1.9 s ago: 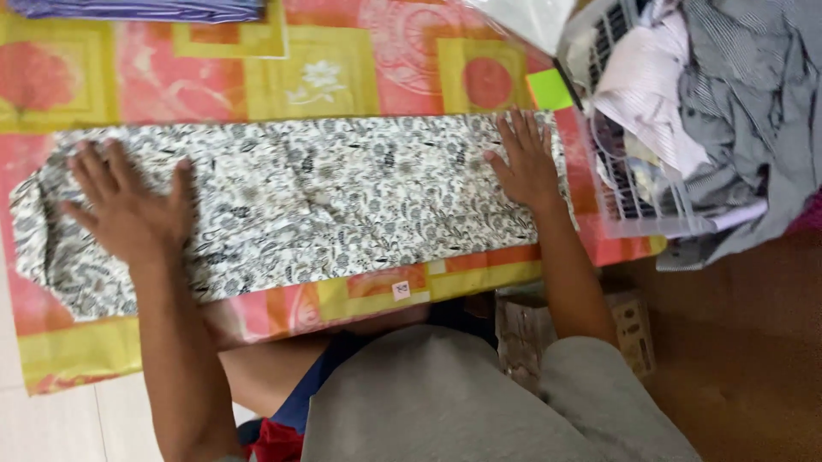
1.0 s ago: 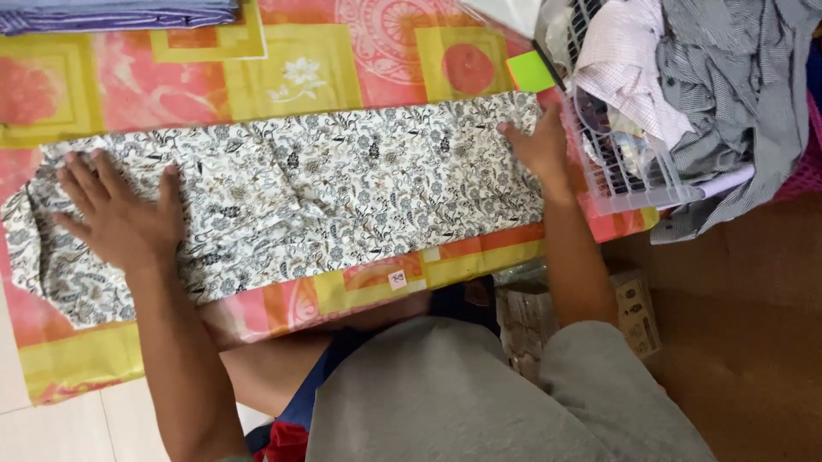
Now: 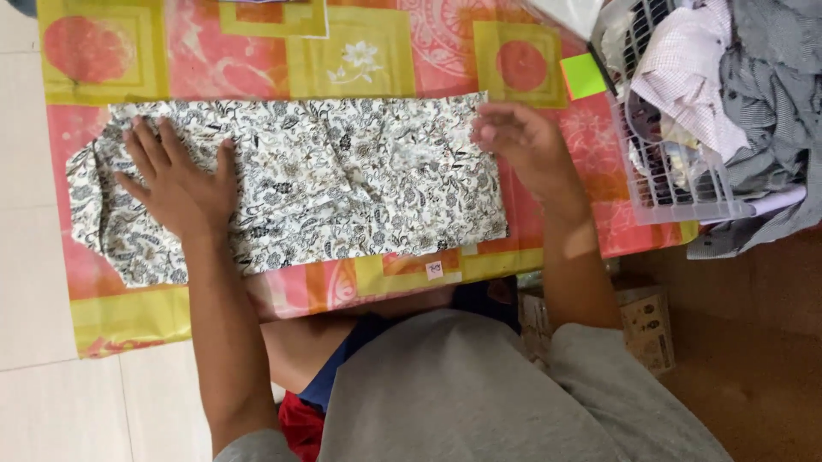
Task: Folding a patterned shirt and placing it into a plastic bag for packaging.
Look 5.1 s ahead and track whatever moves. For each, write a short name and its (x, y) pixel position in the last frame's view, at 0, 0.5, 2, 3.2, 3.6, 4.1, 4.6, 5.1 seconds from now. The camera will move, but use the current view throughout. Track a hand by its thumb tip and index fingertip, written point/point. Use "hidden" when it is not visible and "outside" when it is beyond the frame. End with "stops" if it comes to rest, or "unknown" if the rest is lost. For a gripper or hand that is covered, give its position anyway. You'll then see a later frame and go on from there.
left hand: (225, 136)/(159, 116) (376, 152)/(384, 118) (400, 216)/(388, 216) (428, 151)/(434, 139) (427, 156)/(433, 144) (402, 129)/(404, 118) (384, 114)/(385, 112) (368, 108)/(376, 105)
right hand: (484, 134)/(479, 113) (416, 186)/(405, 160) (387, 130)/(375, 110) (416, 101)/(407, 99) (411, 116)/(404, 108) (412, 108)/(411, 106) (419, 102)/(413, 97) (417, 104)/(410, 96)

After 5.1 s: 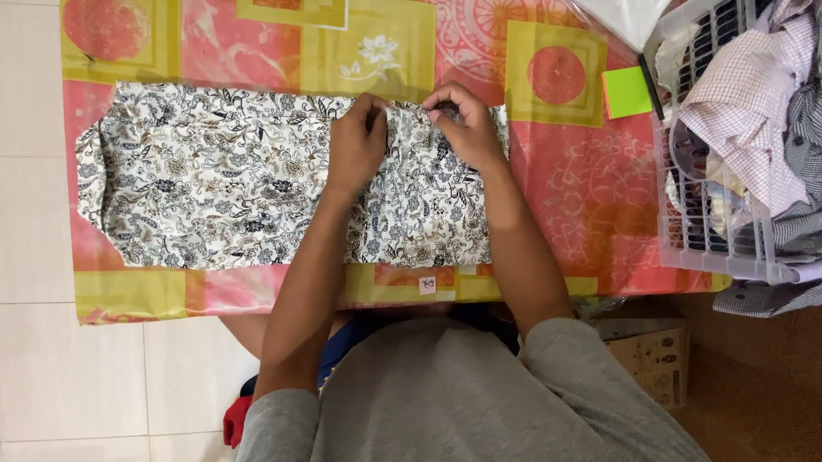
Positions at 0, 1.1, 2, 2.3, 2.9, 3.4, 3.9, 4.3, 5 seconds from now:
black-and-white floral shirt: (295, 178) (297, 181) (288, 185) (288, 183) (285, 178) (285, 178) (293, 172) (335, 183) (277, 161)
left hand: (380, 114)/(388, 111) (421, 190)/(391, 118) (392, 235)/(375, 187) (383, 229)/(363, 192) (454, 137)/(444, 101) (456, 138)/(416, 98) (499, 172)/(479, 167) (538, 175)/(519, 165) (185, 162)/(168, 139)
right hand: (432, 114)/(425, 105) (428, 132)/(419, 119) (406, 113)/(399, 101) (393, 118)/(385, 100) (464, 133)/(465, 98) (465, 144)/(488, 106) (565, 128)/(543, 113) (577, 127)/(552, 116) (577, 127)/(549, 117)

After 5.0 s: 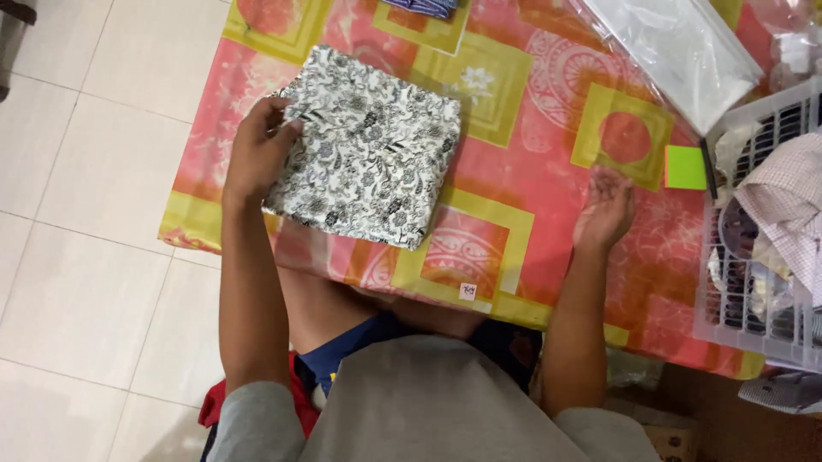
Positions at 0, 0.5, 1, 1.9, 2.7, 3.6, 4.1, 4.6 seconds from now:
black-and-white floral shirt: (362, 149) (356, 157) (355, 150) (402, 169) (390, 173) stops
left hand: (297, 125)/(290, 104) (320, 134)/(289, 96) (291, 131)/(278, 109) (509, 264)/(518, 267) (537, 274)/(540, 280) (569, 301)/(573, 304) (552, 211)/(574, 184) (546, 191)/(564, 139)
right hand: (634, 183)/(609, 171) (512, 175)/(527, 155) (485, 191)/(498, 161) (620, 215)/(624, 202) (556, 153)/(562, 159) (592, 158)/(604, 148) (577, 228)/(577, 213) (571, 217)/(588, 222)

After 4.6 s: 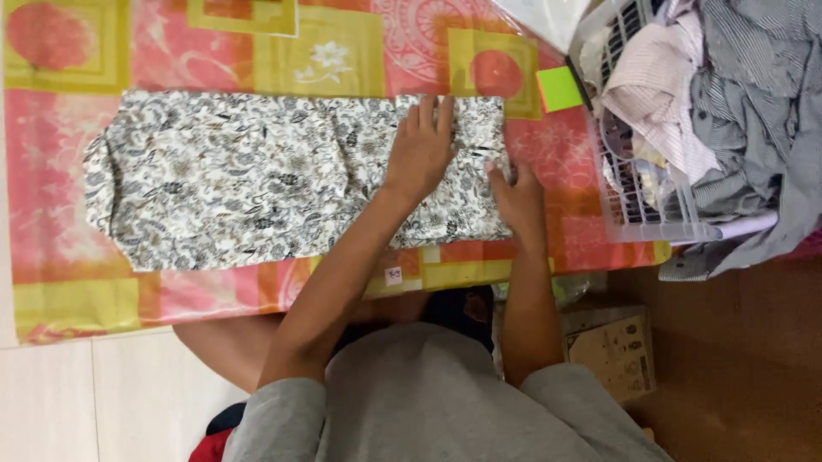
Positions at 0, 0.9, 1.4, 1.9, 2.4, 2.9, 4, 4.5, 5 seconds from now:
black-and-white floral shirt: (298, 177) (268, 171) (250, 174) stops
left hand: (451, 151)/(448, 96) (193, 165)/(183, 160) (164, 155)/(139, 136) (206, 111)/(169, 89) (207, 115)/(167, 88) (214, 120)/(172, 93) (210, 120)/(168, 90) (210, 118)/(168, 90) (284, 155)/(264, 116)
right hand: (481, 168)/(500, 167) (382, 184)/(369, 148) (379, 187)/(364, 161) (273, 208)/(264, 146) (288, 206)/(282, 145) (253, 178)/(272, 123) (323, 144)/(338, 99) (306, 246)/(288, 195) (337, 208)/(313, 177)

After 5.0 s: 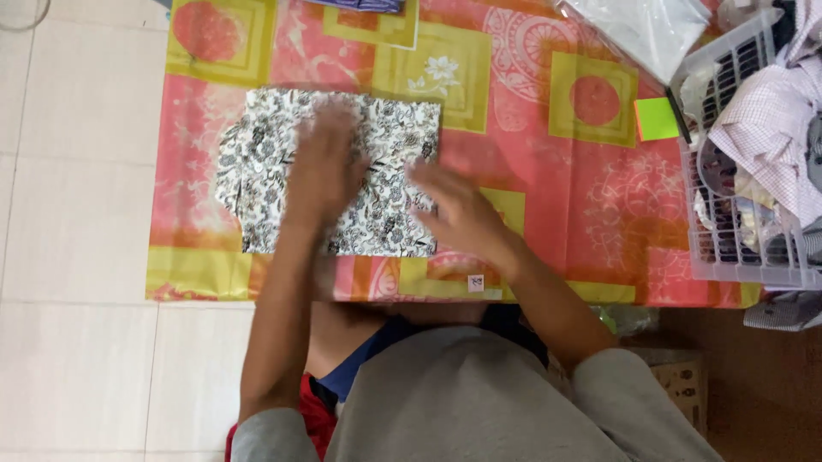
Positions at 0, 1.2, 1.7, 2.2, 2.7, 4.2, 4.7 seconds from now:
black-and-white floral shirt: (334, 172) (334, 172) (351, 182) (445, 182) (429, 165) stops
left hand: (371, 154)/(356, 114) (279, 206)/(259, 155) (347, 196)/(337, 143) (325, 199)/(378, 167) (346, 181)/(344, 166) (433, 108)/(371, 90) (443, 123)/(405, 91)
right hand: (416, 213)/(399, 179) (441, 189)/(410, 168) (428, 190)/(417, 188) (462, 38)/(467, 52) (527, 140)/(526, 131) (495, 123)/(523, 90) (502, 178)/(522, 139)

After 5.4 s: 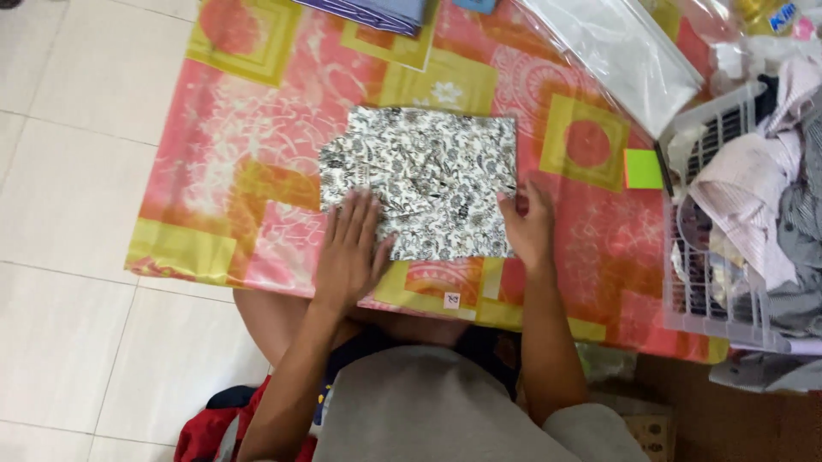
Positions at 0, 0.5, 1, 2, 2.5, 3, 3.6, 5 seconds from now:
black-and-white floral shirt: (424, 182) (412, 174) (395, 141) outside outside outside outside outside
left hand: (396, 241)/(379, 200) (481, 312)/(481, 272) (365, 166)/(400, 156) outside outside outside outside (437, 111)/(429, 82)
right hand: (494, 200)/(523, 181) (469, 156)/(479, 127) (480, 117)/(516, 102) outside outside outside outside (400, 112)/(408, 118)

